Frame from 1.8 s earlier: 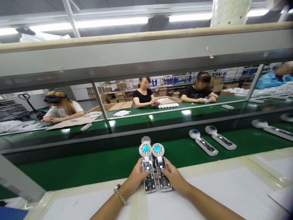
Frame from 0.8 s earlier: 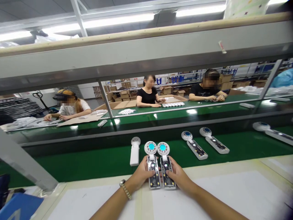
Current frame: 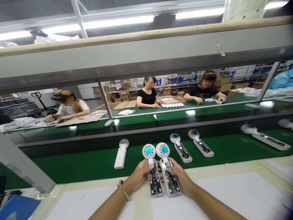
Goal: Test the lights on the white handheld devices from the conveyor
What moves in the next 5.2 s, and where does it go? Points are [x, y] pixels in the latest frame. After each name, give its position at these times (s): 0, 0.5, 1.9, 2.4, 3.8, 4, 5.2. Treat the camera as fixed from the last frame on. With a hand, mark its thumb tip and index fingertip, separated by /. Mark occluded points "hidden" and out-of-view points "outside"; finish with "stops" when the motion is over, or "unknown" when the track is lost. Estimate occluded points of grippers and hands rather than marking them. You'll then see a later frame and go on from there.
white handheld fan with blue center: [152, 170] [147, 170] [35, 166] stops
white handheld fan with blue center: [168, 169] [164, 166] [57, 162] stops
white handheld fan with blue center: [121, 154] [121, 154] [155, 180] [153, 181] [156, 184] [156, 184] [148, 180]
white handheld fan with blue center: [181, 148] [181, 148] [175, 176] [172, 177] [174, 177] [174, 177] [176, 174]
left hand: [153, 165]/[157, 161] [146, 150]/[152, 160] [156, 178]/[153, 168] [159, 180]/[154, 169] [160, 187]/[156, 170] [160, 187]/[156, 170] [144, 155]/[152, 166]
right hand: [168, 166]/[164, 160] [162, 151]/[158, 156] [172, 172]/[171, 160] [171, 172]/[170, 162] [172, 177]/[171, 160] [172, 177]/[171, 160] [171, 150]/[165, 156]

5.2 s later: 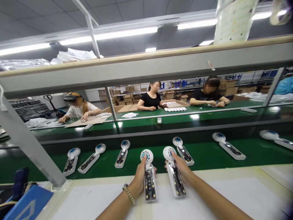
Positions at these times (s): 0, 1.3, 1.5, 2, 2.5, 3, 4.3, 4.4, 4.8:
white handheld fan with blue center: [149, 176] [121, 154] stops
white handheld fan with blue center: [174, 172] [101, 153] stops
white handheld fan with blue center: [122, 154] [151, 170] stops
white handheld fan with blue center: [183, 151] [170, 170] stops
left hand: [146, 155]/[153, 166] [154, 173]/[152, 163] [154, 173]/[152, 163] [155, 172]/[153, 164] [154, 173]/[152, 164] [155, 175]/[152, 164] [156, 177]/[153, 164] stops
right hand: [171, 151]/[166, 157] [169, 169]/[168, 161] [169, 169]/[168, 160] [169, 168]/[168, 160] [169, 168]/[169, 160] [169, 172]/[168, 161] stops

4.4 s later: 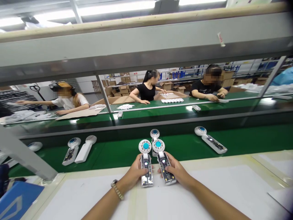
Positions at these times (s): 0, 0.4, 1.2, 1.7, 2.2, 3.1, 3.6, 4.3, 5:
white handheld fan with blue center: [146, 163] [147, 163] [147, 163] [145, 169] [145, 163] [64, 161] stops
white handheld fan with blue center: [164, 162] [164, 162] [164, 162] [169, 169] [163, 158] [130, 148] stops
white handheld fan with blue center: [154, 137] [154, 137] [154, 137] [154, 137] [154, 137] [126, 165] [144, 169] [146, 168] [148, 170]
white handheld fan with blue center: [211, 140] [211, 140] [211, 140] [211, 140] [211, 140] [167, 155] [161, 165] stops
left hand: [150, 170]/[147, 157] [150, 170]/[148, 156] [150, 171]/[148, 157] [146, 161]/[149, 160] [147, 144]/[151, 154] [136, 154]/[133, 153] [150, 167]/[149, 158] [153, 168]/[151, 159] [153, 170]/[151, 160]
right hand: [164, 166]/[163, 152] [164, 166]/[163, 152] [164, 166]/[163, 152] [167, 160]/[163, 159] [161, 141]/[159, 141] [160, 151]/[160, 149] [162, 162]/[160, 153] stops

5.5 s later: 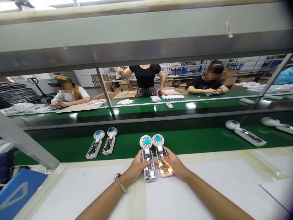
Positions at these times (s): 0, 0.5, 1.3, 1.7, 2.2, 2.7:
white handheld fan with blue center: [148, 159] [148, 159] [148, 159] [148, 159] [148, 159] [146, 166]
white handheld fan with blue center: [162, 156] [163, 156] [162, 156] [162, 156] [162, 156] [165, 163]
left hand: [151, 161]/[150, 153] [151, 161]/[150, 153] [153, 164]/[150, 153] [153, 165]/[150, 153] [153, 165]/[150, 153] [147, 154]/[152, 156]
right hand: [160, 156]/[159, 148] [161, 156]/[160, 148] [161, 159]/[160, 147] [162, 160]/[160, 147] [162, 160]/[160, 147] [168, 150]/[161, 154]

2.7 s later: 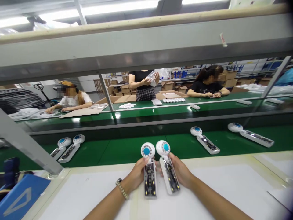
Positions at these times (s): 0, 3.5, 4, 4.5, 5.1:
white handheld fan with blue center: [149, 170] [40, 161] stops
white handheld fan with blue center: [168, 167] [73, 156] stops
left hand: [149, 159]/[154, 160] [161, 174]/[163, 172] unknown
right hand: [170, 154]/[163, 158] [149, 208]/[136, 194] [146, 212]/[133, 192] [149, 214]/[135, 203] [147, 209]/[135, 194]

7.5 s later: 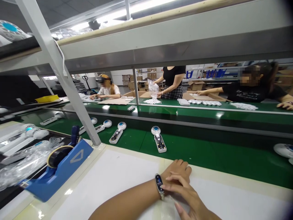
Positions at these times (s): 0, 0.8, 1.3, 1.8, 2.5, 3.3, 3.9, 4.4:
white handheld fan with blue center: [118, 133] [118, 133] [107, 128] [122, 124] [183, 153] [185, 151] stops
white handheld fan with blue center: [159, 139] [159, 139] [139, 135] [147, 129] [197, 158] stops
left hand: [188, 174]/[187, 173] [176, 169]/[176, 167] [111, 128]/[108, 126] [125, 128]/[121, 130] [176, 154]/[174, 149] [180, 158]/[175, 151] stops
right hand: [176, 202]/[166, 187] [180, 171]/[179, 159] [136, 142]/[142, 136] [141, 132]/[141, 133] [193, 158]/[190, 151] stops

